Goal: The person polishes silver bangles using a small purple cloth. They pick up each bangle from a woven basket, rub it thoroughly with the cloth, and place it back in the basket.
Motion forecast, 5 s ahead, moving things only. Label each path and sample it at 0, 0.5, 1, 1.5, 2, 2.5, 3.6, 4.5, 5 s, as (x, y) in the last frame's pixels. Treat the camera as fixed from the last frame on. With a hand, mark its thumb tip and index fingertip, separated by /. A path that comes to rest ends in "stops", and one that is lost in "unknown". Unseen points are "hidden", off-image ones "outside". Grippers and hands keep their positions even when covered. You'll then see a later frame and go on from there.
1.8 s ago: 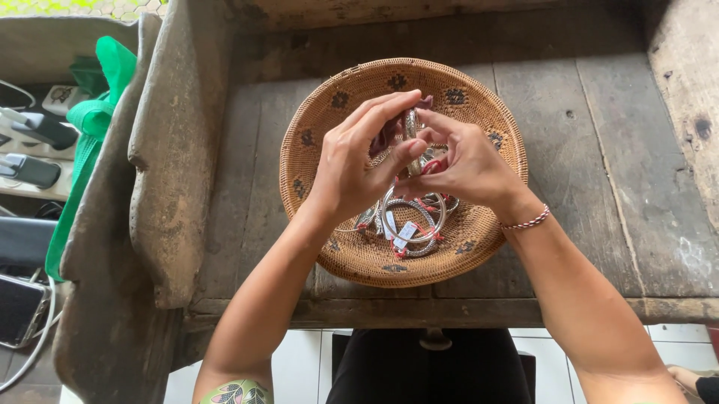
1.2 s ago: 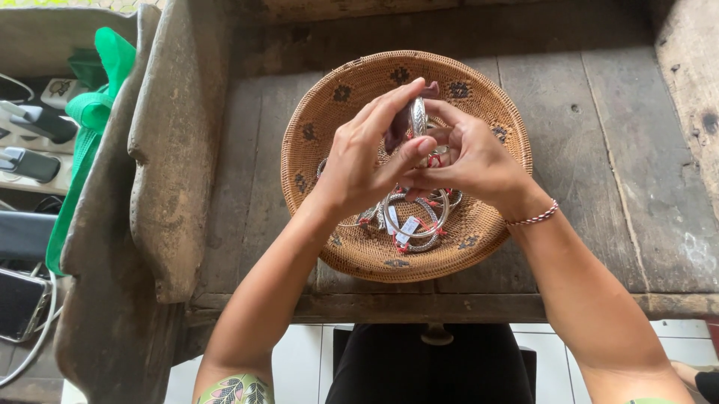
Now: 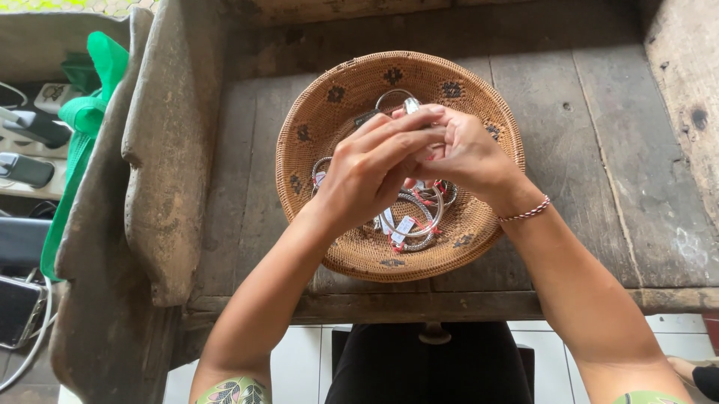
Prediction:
wide engraved silver bangle: (412, 117) (405, 137) (411, 137) (413, 117) (416, 113) (417, 151) (421, 151) (413, 155) (422, 158)
small purple cloth: (394, 117) (392, 114) (402, 136) (413, 158) (420, 146) (427, 134) hidden (411, 112) (425, 124)
left hand: (430, 148)/(448, 133) (399, 125)/(409, 88) (406, 140)/(435, 122) (422, 152)/(441, 133) (424, 150)/(439, 126) (412, 140)/(431, 121) (406, 137)/(426, 118) (395, 125)/(403, 123) (417, 138)/(425, 140)
right hand: (400, 166)/(394, 120) (396, 187)/(393, 114) (394, 177)/(393, 111) (399, 175)/(394, 121) (404, 170)/(398, 121) (395, 180)/(393, 133) (405, 184)/(395, 157) (391, 196)/(386, 159) (398, 194)/(405, 171)

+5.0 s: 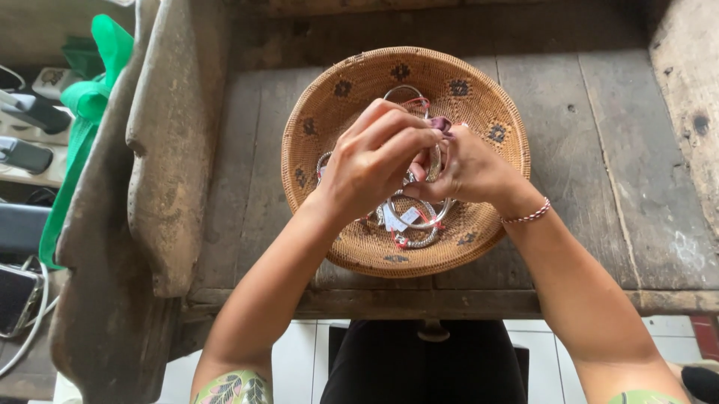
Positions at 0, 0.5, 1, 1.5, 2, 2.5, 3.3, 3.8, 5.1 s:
wide engraved silver bangle: (431, 159) (427, 162) (420, 157) (419, 157) (426, 160) (422, 147) (414, 148) (419, 138) (422, 142)
small purple cloth: (439, 126) (434, 118) (414, 113) (413, 110) (439, 131) (410, 107) (386, 125) (386, 108) (411, 108)
left hand: (430, 139)/(439, 141) (428, 136)/(431, 140) (406, 130)/(405, 123) (406, 126)/(402, 121) (451, 172)/(436, 148) (408, 123)/(399, 115) (397, 130)/(389, 119) (400, 118)/(395, 108) (401, 120)/(402, 113)
right hand: (406, 195)/(413, 172) (402, 204)/(401, 163) (392, 216)/(388, 132) (389, 208)/(386, 125) (395, 200)/(383, 132) (396, 200)/(390, 125) (382, 197)/(396, 88) (400, 189)/(401, 97) (411, 187)/(405, 117)

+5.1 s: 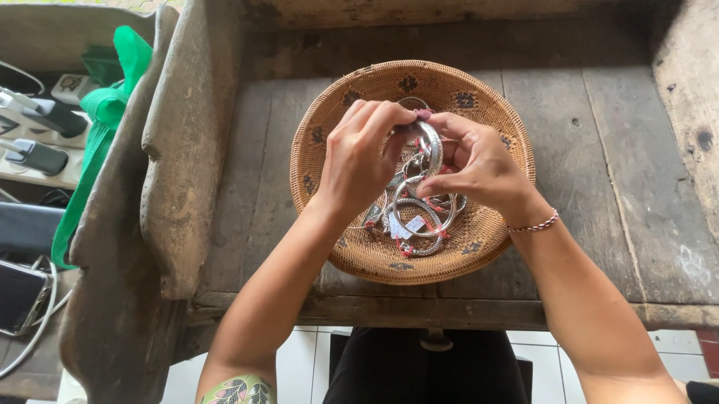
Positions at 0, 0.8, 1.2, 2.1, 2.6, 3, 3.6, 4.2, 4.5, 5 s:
wide engraved silver bangle: (429, 149) (431, 161) (419, 152) (424, 156) (433, 162) (426, 158) (432, 155) (437, 165) (437, 163) (424, 159)
small purple cloth: (419, 116) (436, 133) (393, 120) (415, 119) (442, 140) (412, 120) (447, 158) (436, 144) (453, 161) (423, 124)
left hand: (409, 128)/(410, 120) (430, 148)/(434, 149) (405, 141)/(393, 130) (408, 126)/(402, 124) (437, 155)/(437, 151) (406, 131)/(399, 124) (456, 186)/(449, 166) (428, 145)/(438, 139) (447, 171)/(447, 166) (411, 126)/(409, 122)
right hand: (417, 193)/(412, 124) (410, 199)/(405, 133) (405, 203)/(416, 121) (408, 201)/(413, 132) (414, 205)/(408, 141) (410, 208)/(415, 132) (427, 211)/(409, 161) (419, 200)/(413, 152) (427, 205)/(412, 160) (403, 214)/(409, 129)

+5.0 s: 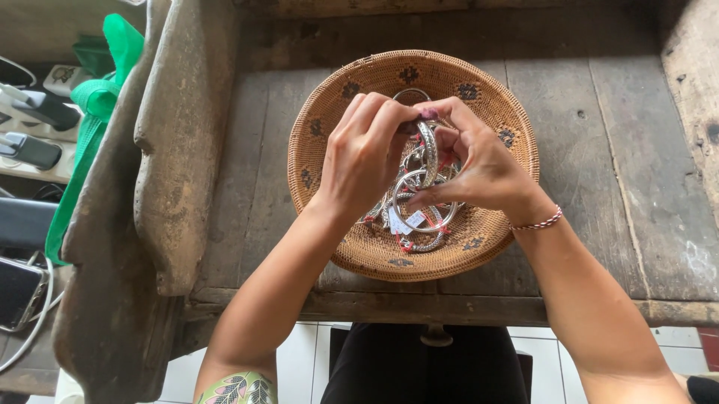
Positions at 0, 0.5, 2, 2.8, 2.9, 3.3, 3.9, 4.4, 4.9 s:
wide engraved silver bangle: (426, 153) (432, 146) (441, 160) (436, 161) (433, 143) (426, 156) (438, 163) (442, 160) (433, 155)
small purple cloth: (425, 116) (449, 145) (444, 143) (445, 133) (453, 143) (429, 122) (451, 131) (452, 135) (440, 120)
left hand: (412, 118)/(411, 114) (454, 179)/(453, 164) (445, 152)/(443, 157) (427, 134)/(440, 131) (449, 151)/(457, 152) (413, 124)/(417, 117) (430, 137)/(436, 133) (433, 136)/(440, 138) (417, 122)/(418, 131)
right hand: (404, 209)/(410, 121) (420, 205)/(404, 131) (420, 215)/(409, 140) (419, 205)/(410, 131) (422, 201)/(410, 137) (410, 211)/(407, 124) (415, 201)/(410, 136) (425, 190)/(411, 140) (416, 206)/(411, 130)

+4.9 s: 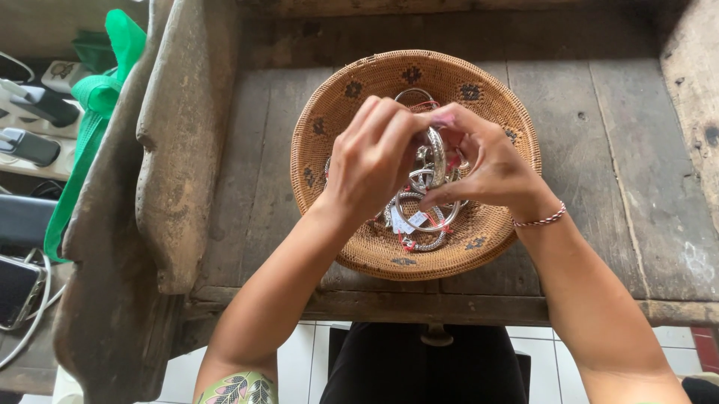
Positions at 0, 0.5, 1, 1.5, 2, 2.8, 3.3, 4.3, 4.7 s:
wide engraved silver bangle: (434, 156) (445, 165) (440, 152) (435, 158) (445, 156) (441, 161) (440, 159) (436, 125) (444, 137)
small purple cloth: (440, 121) (457, 142) (464, 143) (440, 120) (457, 141) (457, 143) (437, 129) (413, 111) (418, 130)
left hand: (418, 123)/(419, 131) (437, 143)/(444, 147) (444, 149)/(443, 148) (420, 126)/(417, 127) (439, 144)/(443, 151) (438, 146)/(440, 152) (426, 137)/(421, 144) (415, 126)/(410, 107) (426, 128)/(411, 124)
right hand: (416, 206)/(411, 131) (428, 195)/(415, 146) (428, 202)/(416, 147) (422, 214)/(419, 138) (438, 179)/(418, 158) (421, 197)/(406, 153) (426, 198)/(412, 148) (417, 177)/(433, 87) (451, 158)/(424, 134)

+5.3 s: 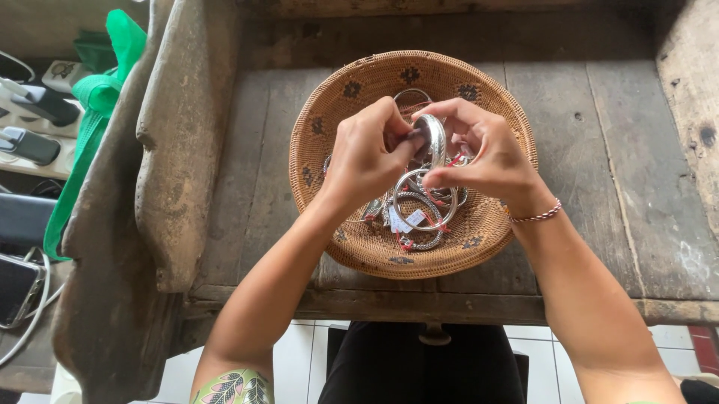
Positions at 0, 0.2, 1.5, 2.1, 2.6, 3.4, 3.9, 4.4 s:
wide engraved silver bangle: (431, 141) (443, 141) (438, 139) (441, 152) (440, 137) (437, 147) (446, 151) (443, 148)
small purple cloth: (411, 136) (426, 134) (418, 134) (442, 133) (418, 128) (421, 130) (431, 143) (427, 137)
left hand: (416, 144)/(405, 134) (424, 135)/(412, 129) (421, 140)/(407, 134) (430, 141)/(423, 144) (418, 133)/(404, 126) (419, 136)/(407, 129) (427, 141)/(416, 135) (424, 136)/(414, 132)
right hand: (420, 186)/(418, 115) (445, 159)/(423, 137) (431, 173)/(422, 124) (450, 150)/(441, 171) (428, 161)/(422, 124) (426, 171)/(416, 143) (454, 146)/(435, 153) (442, 155)/(427, 153)

